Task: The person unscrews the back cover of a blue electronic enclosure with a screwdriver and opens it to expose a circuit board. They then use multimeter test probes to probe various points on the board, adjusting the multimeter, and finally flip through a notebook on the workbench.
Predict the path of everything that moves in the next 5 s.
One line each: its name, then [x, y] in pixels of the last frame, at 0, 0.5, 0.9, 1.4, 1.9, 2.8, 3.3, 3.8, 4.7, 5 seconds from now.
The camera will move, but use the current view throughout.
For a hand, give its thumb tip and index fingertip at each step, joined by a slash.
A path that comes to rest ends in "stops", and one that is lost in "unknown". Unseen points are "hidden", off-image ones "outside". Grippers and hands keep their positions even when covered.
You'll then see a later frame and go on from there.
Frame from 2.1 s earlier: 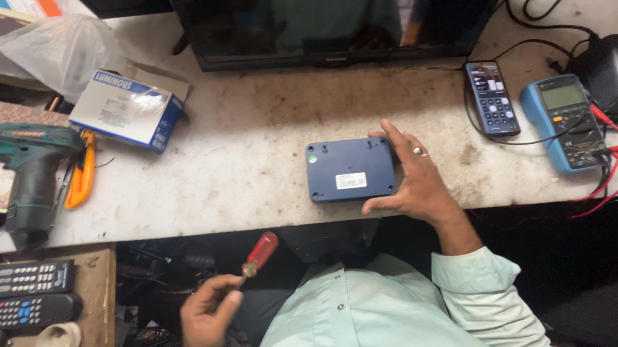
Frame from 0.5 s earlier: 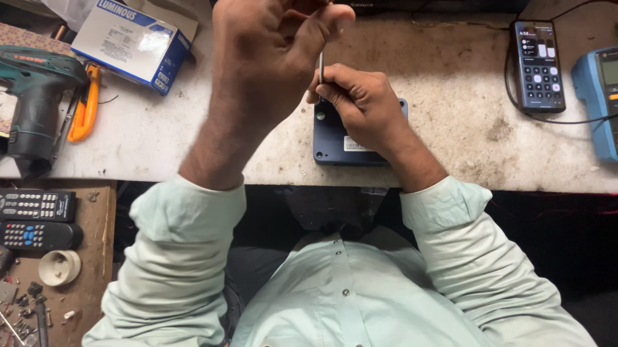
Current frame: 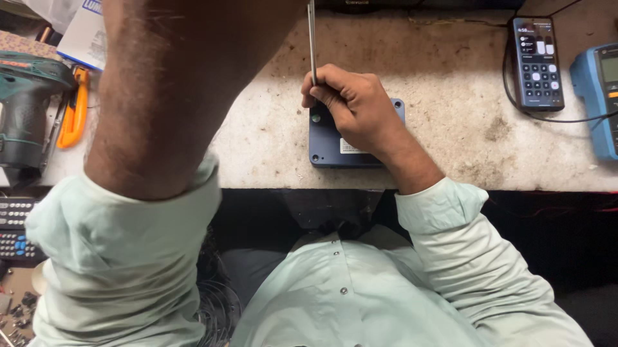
red-handled screwdriver: [318, 43] [320, 34] [321, 27] [316, 32] [316, 54] [455, 33] [448, 46] [441, 61] [454, 17] [451, 19]
right hand: [315, 90]/[308, 93] [306, 93]/[304, 81] [316, 82]/[314, 75] [307, 93]/[313, 75] [331, 98]/[329, 77] [405, 91]/[405, 79] [371, 142]/[405, 79] [373, 134]/[396, 96] [372, 133]/[397, 93] [382, 129]/[403, 93]

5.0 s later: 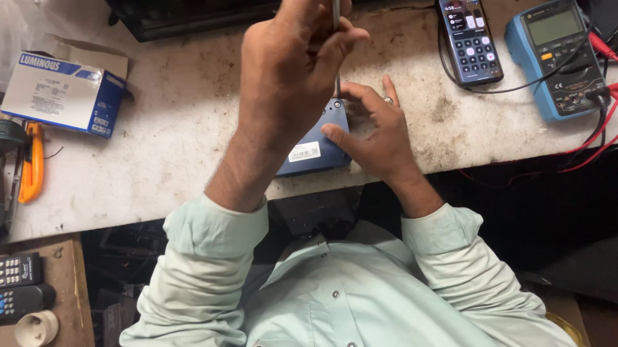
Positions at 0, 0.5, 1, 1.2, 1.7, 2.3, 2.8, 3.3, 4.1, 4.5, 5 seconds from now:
red-handled screwdriver: [336, 21] [330, 34] [338, 37] [341, 35] [340, 37] [341, 44] [347, 41] [316, 60] [341, 93] [382, 86] [347, 142]
left hand: [359, 27]/[340, 2] [355, 39]/[337, 18] [358, 39]/[344, 21] [347, 37]/[345, 29] [346, 38]/[349, 34] [356, 49]/[352, 23] [358, 43]/[352, 33] [337, 64]/[329, 58] [351, 136]/[349, 127] [359, 144]/[361, 119] [358, 117]/[382, 78]
right hand: [326, 131]/[338, 92] [325, 130]/[334, 97] [324, 128]/[336, 99] [325, 129]/[337, 98] [326, 130]/[338, 100] [324, 129]/[338, 98] [328, 126]/[337, 94] [366, 93]/[362, 71] [366, 103]/[357, 88] [357, 161]/[343, 157] [331, 172]/[351, 129]

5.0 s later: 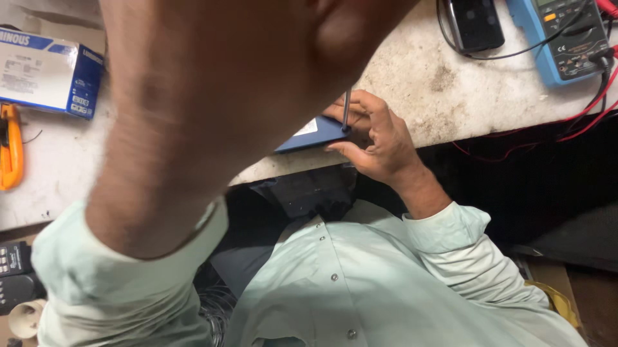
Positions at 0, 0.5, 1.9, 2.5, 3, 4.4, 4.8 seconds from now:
red-handled screwdriver: [347, 104] [390, 51] [357, 31] outside outside [132, 99] [173, 88]
left hand: [358, 77]/[384, 27] [373, 102]/[375, 53] [376, 77]/[374, 36] [373, 70]/[344, 48] [305, 50]/[271, 35] [120, 7]/outside [222, 106]/[227, 85]
right hand: [328, 148]/[348, 99] [340, 147]/[357, 98] [342, 138]/[348, 119] [338, 135]/[334, 120] [334, 127]/[340, 85] [248, 152]/[244, 142] [250, 145]/[240, 143]

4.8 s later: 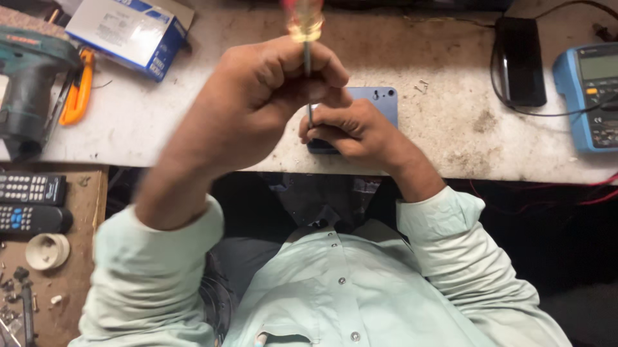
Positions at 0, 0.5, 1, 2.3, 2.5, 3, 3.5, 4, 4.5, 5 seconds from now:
red-handled screwdriver: [307, 60] [292, 50] [295, 52] [195, 32] [250, 53] [251, 81] stops
blue enclosure back panel with circuit board: [355, 114] [355, 114] [355, 114] [355, 114] [355, 114] [347, 120] [332, 148] [364, 114] [368, 130] [334, 128]
blue enclosure cover shell: hidden hidden hidden hidden hidden hidden [361, 109] [202, 73] [204, 87] [204, 87]
left hand: [333, 85]/[344, 70] [331, 78]/[300, 49] [326, 77]/[310, 45] [245, 50]/outside [253, 81]/[251, 50] [284, 126]/[286, 78] [332, 195]/[322, 98] [213, 119]/[182, 66] [343, 181]/[319, 98] [304, 166]/[298, 85]
right hand: [310, 135]/[303, 131] [304, 149]/[309, 117] [297, 146]/[308, 113] [375, 91]/[377, 81] [440, 60]/[442, 56] [348, 150]/[335, 80] [355, 190]/[362, 70] [387, 133]/[398, 61] [442, 115]/[408, 89] [441, 140]/[466, 106]

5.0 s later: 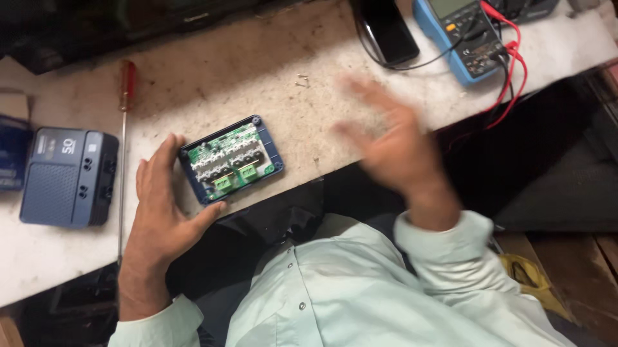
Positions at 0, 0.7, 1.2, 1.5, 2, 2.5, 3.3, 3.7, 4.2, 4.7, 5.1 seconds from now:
blue enclosure cover shell: [70, 177] [70, 177] [70, 177] [70, 177] [70, 177] [70, 177] [70, 177] [70, 177] [24, 159] [37, 160] [43, 171]
blue digital multimeter: [462, 31] [513, 56] outside hidden hidden hidden [375, 49] [379, 50] [364, 54] stops
red and black test probes with leads: hidden [492, 147] [514, 203] [403, 194] [401, 192] [273, 215] [102, 245] outside [1, 243] [20, 273] [24, 282]
left hand: [223, 209]/[169, 136] [191, 187]/[146, 151] [545, 217]/[555, 131] [510, 237]/[503, 231] [432, 304]/[464, 287] [162, 246]/[150, 210] [60, 284]/[71, 254] [56, 216]/[36, 215] [4, 198]/outside outside/[24, 158] outside/[25, 171]
right hand: [335, 132]/[344, 89] [518, 83]/[535, 44] outside/[615, 92] outside [572, 207]/outside [536, 208]/[585, 156] [338, 73]/[375, 11] [346, 82]/[409, 14] [319, 96]/[292, 53] [309, 66]/[308, 69] [312, 68]/[308, 68]

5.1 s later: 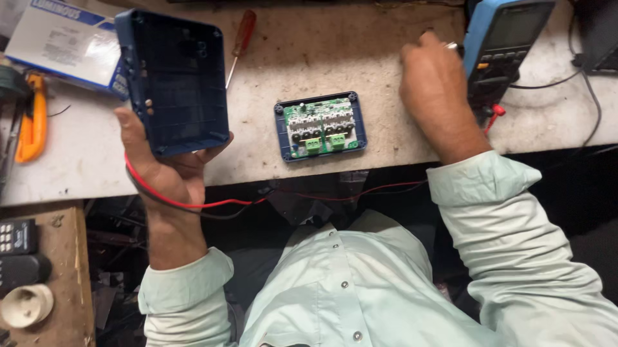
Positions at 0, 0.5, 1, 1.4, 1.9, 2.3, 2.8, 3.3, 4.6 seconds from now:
blue enclosure cover shell: [176, 84] [186, 89] [197, 73] [182, 74] [169, 59] [180, 64] stops
red and black test probes with leads: [137, 175] [146, 179] [165, 177] [155, 172] [113, 161] [189, 151] [214, 132] stops
small metal screws: hidden hidden [243, 68] [222, 123] [198, 111] [182, 102] stops
left hand: [115, 114]/[160, 80] [127, 122]/[172, 86] [129, 110]/[191, 75] [112, 110]/[178, 81] [152, 148]/[142, 139] [236, 164]/[226, 154] [246, 149]/[241, 137] [250, 149]/[243, 136] [252, 148]/[243, 138]
right hand: [414, 63]/[409, 63] [404, 80]/[399, 82] [237, 77]/[227, 62] [215, 71]/[222, 68] [180, 63]/[203, 27] [495, 69]/[503, 63] [483, 86]/[498, 91] [483, 84]/[495, 80] [488, 81]/[494, 81]

